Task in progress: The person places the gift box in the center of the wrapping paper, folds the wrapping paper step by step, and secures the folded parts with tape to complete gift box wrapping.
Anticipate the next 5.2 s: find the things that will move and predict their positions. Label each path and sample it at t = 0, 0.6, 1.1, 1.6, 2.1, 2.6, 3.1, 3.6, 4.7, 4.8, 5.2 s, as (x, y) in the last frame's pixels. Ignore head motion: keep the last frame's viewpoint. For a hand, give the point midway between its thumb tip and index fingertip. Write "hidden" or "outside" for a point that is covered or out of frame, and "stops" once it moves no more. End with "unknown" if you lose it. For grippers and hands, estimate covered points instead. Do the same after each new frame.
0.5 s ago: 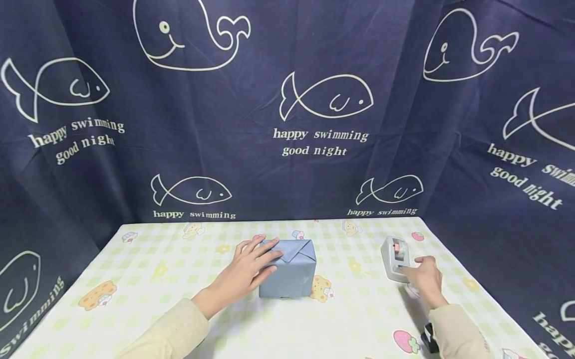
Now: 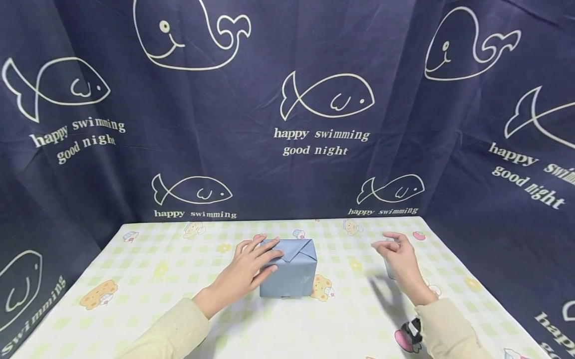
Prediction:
small piece of clear tape: (377, 244) (324, 245) (295, 256) (289, 257) (288, 259) (287, 261) (287, 261) (287, 262) hidden hidden hidden
right hand: (386, 241) (329, 242) (303, 248) (298, 248) (299, 248) (298, 253) (297, 254) (298, 252) (302, 244) (301, 244) (307, 241)

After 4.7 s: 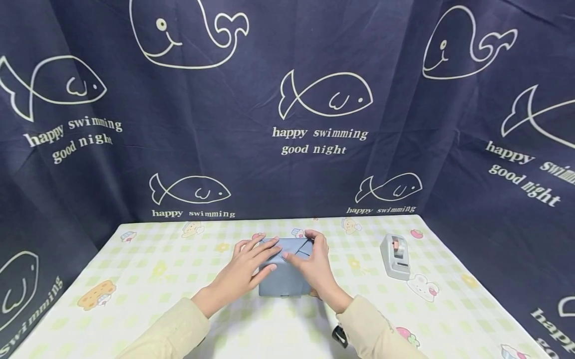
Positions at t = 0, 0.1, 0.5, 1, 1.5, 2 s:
left hand: (284, 259) (284, 259) (284, 258) (282, 244) (272, 254) (281, 253)
right hand: (301, 243) (300, 243) (306, 240) (308, 241) (309, 253) (308, 253)

